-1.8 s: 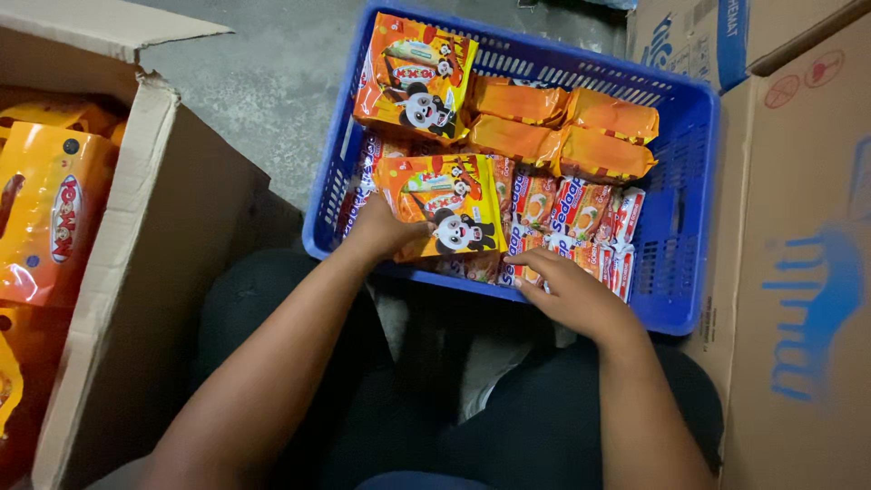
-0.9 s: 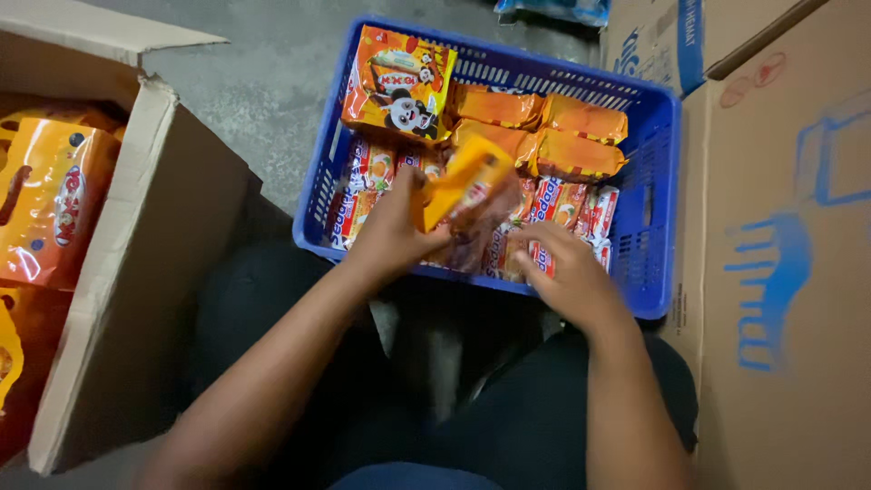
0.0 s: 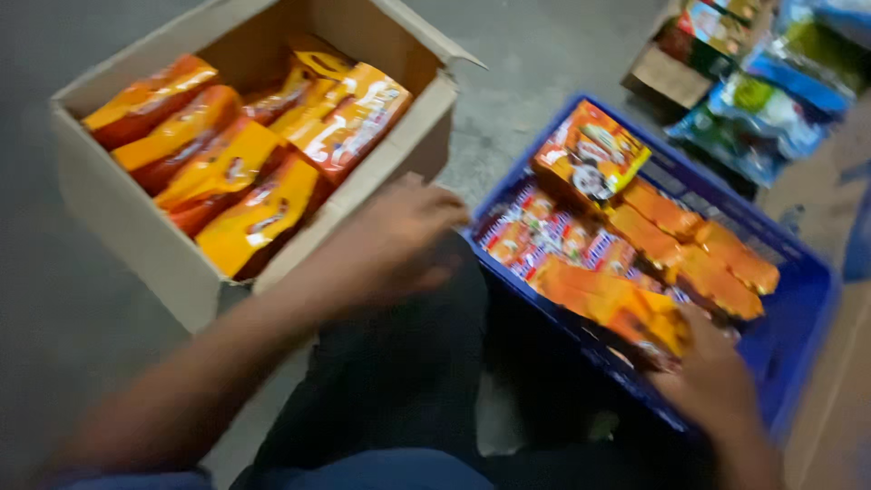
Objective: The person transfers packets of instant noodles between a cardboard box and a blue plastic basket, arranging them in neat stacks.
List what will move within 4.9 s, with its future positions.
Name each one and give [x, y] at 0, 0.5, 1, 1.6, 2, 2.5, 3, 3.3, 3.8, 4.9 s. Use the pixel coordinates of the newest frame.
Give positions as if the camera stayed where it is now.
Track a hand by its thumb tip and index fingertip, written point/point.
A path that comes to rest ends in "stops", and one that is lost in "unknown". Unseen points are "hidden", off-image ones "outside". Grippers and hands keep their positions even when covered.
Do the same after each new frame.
orange panda snack bag: [612, 306] [458, 105] [354, 103] [331, 133] [322, 129] [295, 71] stops
orange panda snack bag: [592, 154] [592, 154] [592, 154] [592, 154] [592, 154] [592, 154] [592, 154] [592, 154] [590, 157] [661, 233]
left hand: [457, 273]/[471, 229] [308, 194]/[321, 155] [295, 178]/[290, 152] [297, 175]/[294, 141] [292, 171]/[293, 144] [267, 157]/[269, 148] [520, 309]/[528, 296] [589, 287]/[584, 283] [564, 182]/[544, 190] [617, 228]/[601, 220]
right hand: [650, 375]/[674, 315] [494, 164]/[521, 50] [379, 102]/[332, 60] [334, 143]/[290, 83] [308, 141]/[282, 103] [470, 222]/[458, 209] [584, 338]/[577, 329] [608, 336]/[598, 322] [612, 318]/[602, 307] [631, 301]/[671, 266]

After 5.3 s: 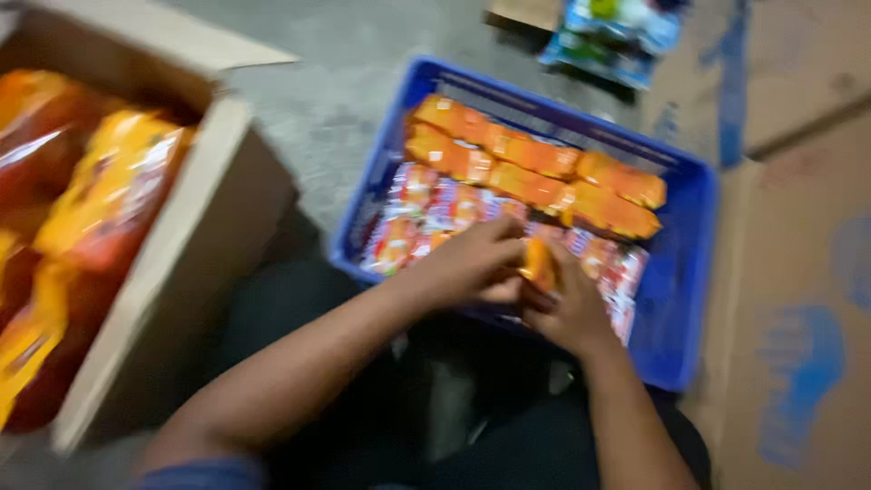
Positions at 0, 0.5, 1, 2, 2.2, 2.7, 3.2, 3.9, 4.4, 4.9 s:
orange panda snack bag: [34, 136] [34, 136] [36, 141] [47, 182] stops
orange panda snack bag: [539, 265] [486, 270] [363, 173] outside [0, 179] [18, 187] [29, 168] outside stops
left hand: [524, 290]/[519, 271] [125, 273]/[122, 252] [27, 213]/[25, 194] outside outside outside/[15, 197] outside outside/[5, 189] [14, 268]/[25, 237] [490, 308]/[495, 299]
right hand: [522, 310]/[545, 243] [513, 309]/[546, 253] [388, 206]/[419, 101] [66, 147]/outside [55, 185]/outside outside outside [202, 164]/[177, 157] [476, 304]/[466, 299] [546, 326]/[541, 309]

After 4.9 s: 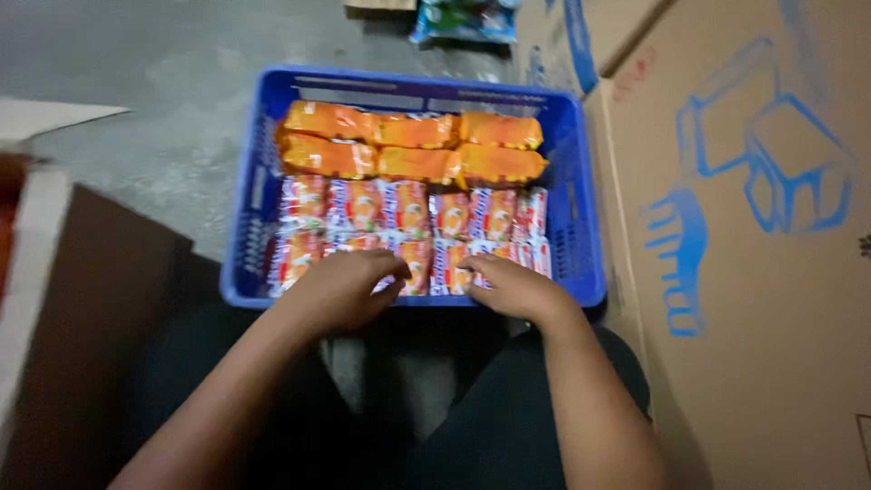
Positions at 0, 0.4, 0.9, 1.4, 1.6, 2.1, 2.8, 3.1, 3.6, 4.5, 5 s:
orange panda snack bag: [501, 165] [501, 165] [497, 170] [512, 165] [543, 152] [461, 222] [356, 283] [324, 316] [252, 377] outside outside
left hand: [398, 294]/[404, 283] [483, 205]/[489, 200] [465, 194]/[473, 157] [491, 181]/[505, 151] [519, 181]/[534, 146] [436, 251]/[439, 177] [323, 347]/[254, 240] [300, 359]/[228, 262] [259, 443]/[203, 344] outside outside
right hand: [466, 292]/[460, 277] [458, 302]/[456, 283] [453, 312]/[458, 292] [458, 314]/[464, 298] [464, 299]/[456, 279] [470, 265]/[502, 208] [417, 311]/[432, 257] [386, 348]/[434, 272] [309, 412]/[279, 306] outside outside

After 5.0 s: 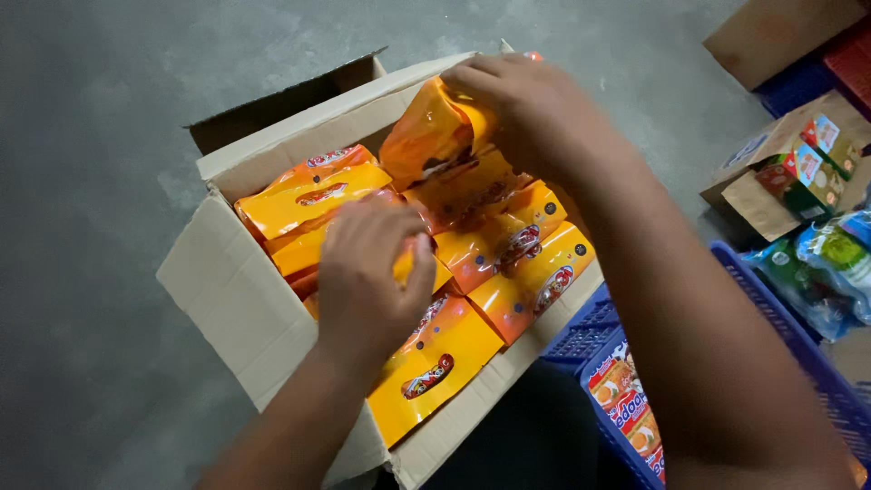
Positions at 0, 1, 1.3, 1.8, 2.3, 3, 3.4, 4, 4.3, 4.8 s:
orange panda snack bag: [438, 129] [448, 152] [446, 158] [444, 130] stops
orange panda snack bag: [753, 406] [753, 406] [753, 406] [753, 406] [753, 406] [753, 406] [731, 396] [755, 417] [859, 469] outside
left hand: [430, 248]/[430, 230] [420, 249]/[385, 207] [419, 249]/[386, 211] [407, 234]/[404, 213] outside [711, 417]/[718, 394] [691, 394]/[706, 368] [708, 396]/[742, 396] [813, 431]/[849, 439] outside
right hand: [513, 124]/[448, 93] [413, 195]/[404, 144] [430, 197]/[421, 148] [659, 469]/[645, 458] outside outside outside outside outside outside

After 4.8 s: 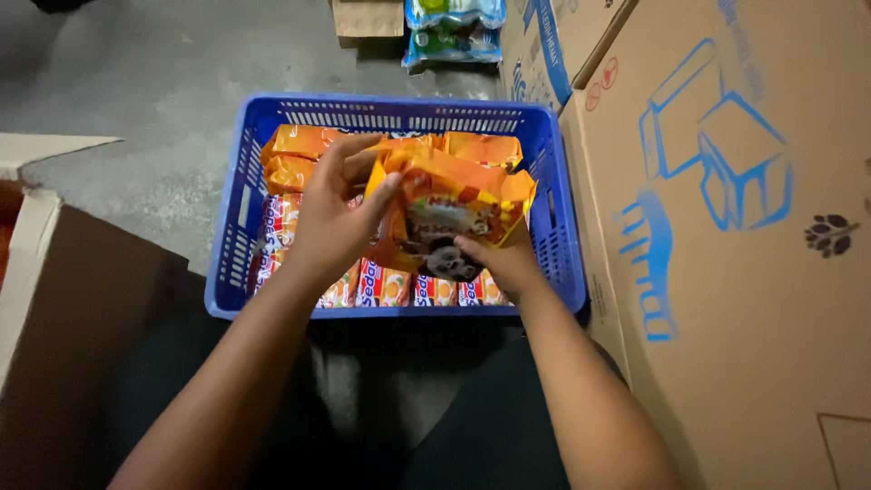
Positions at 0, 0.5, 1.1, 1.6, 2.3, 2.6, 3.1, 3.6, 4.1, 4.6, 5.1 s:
orange panda snack bag: [449, 215] [338, 274] [293, 391] [77, 284] outside outside outside outside outside outside outside
left hand: [393, 187]/[377, 148] [318, 319]/[290, 249] [289, 469]/[293, 340] outside outside outside outside outside outside outside outside
right hand: [454, 251]/[489, 200] [407, 286]/[468, 235] [377, 391]/[322, 335] [170, 279]/[65, 207] outside outside outside outside outside outside outside

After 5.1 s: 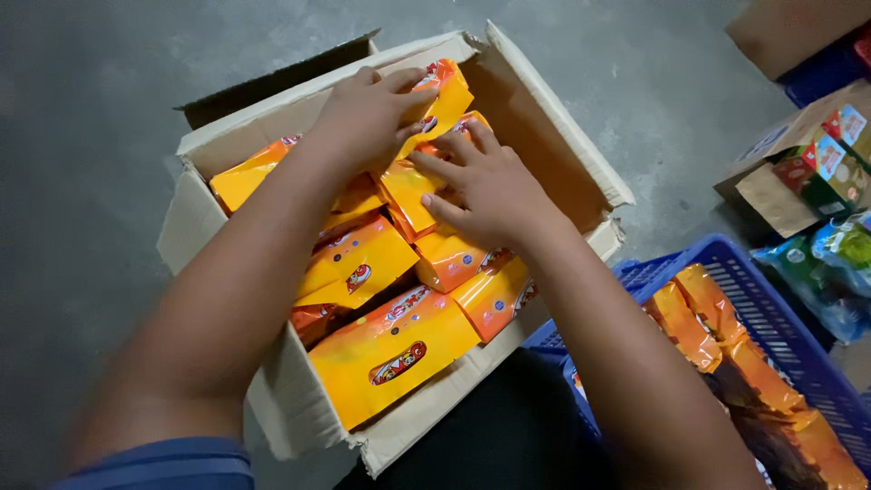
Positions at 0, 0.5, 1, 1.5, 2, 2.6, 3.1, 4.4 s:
orange panda snack bag: [429, 177] [433, 182] [455, 160] [455, 160] [455, 160] hidden hidden hidden
orange panda snack bag: [682, 327] [682, 327] [682, 327] [682, 327] [682, 327] [682, 327] [683, 324] [811, 483]
left hand: [423, 128]/[437, 100] [415, 128]/[431, 96] [422, 146]/[428, 111] [466, 269]/[482, 225] outside/[741, 488] [655, 344]/[674, 341] [641, 321]/[680, 290] [830, 442]/[810, 390]
right hand: [425, 203]/[412, 164] [431, 198]/[421, 142] [504, 236]/[498, 192] outside outside outside outside outside

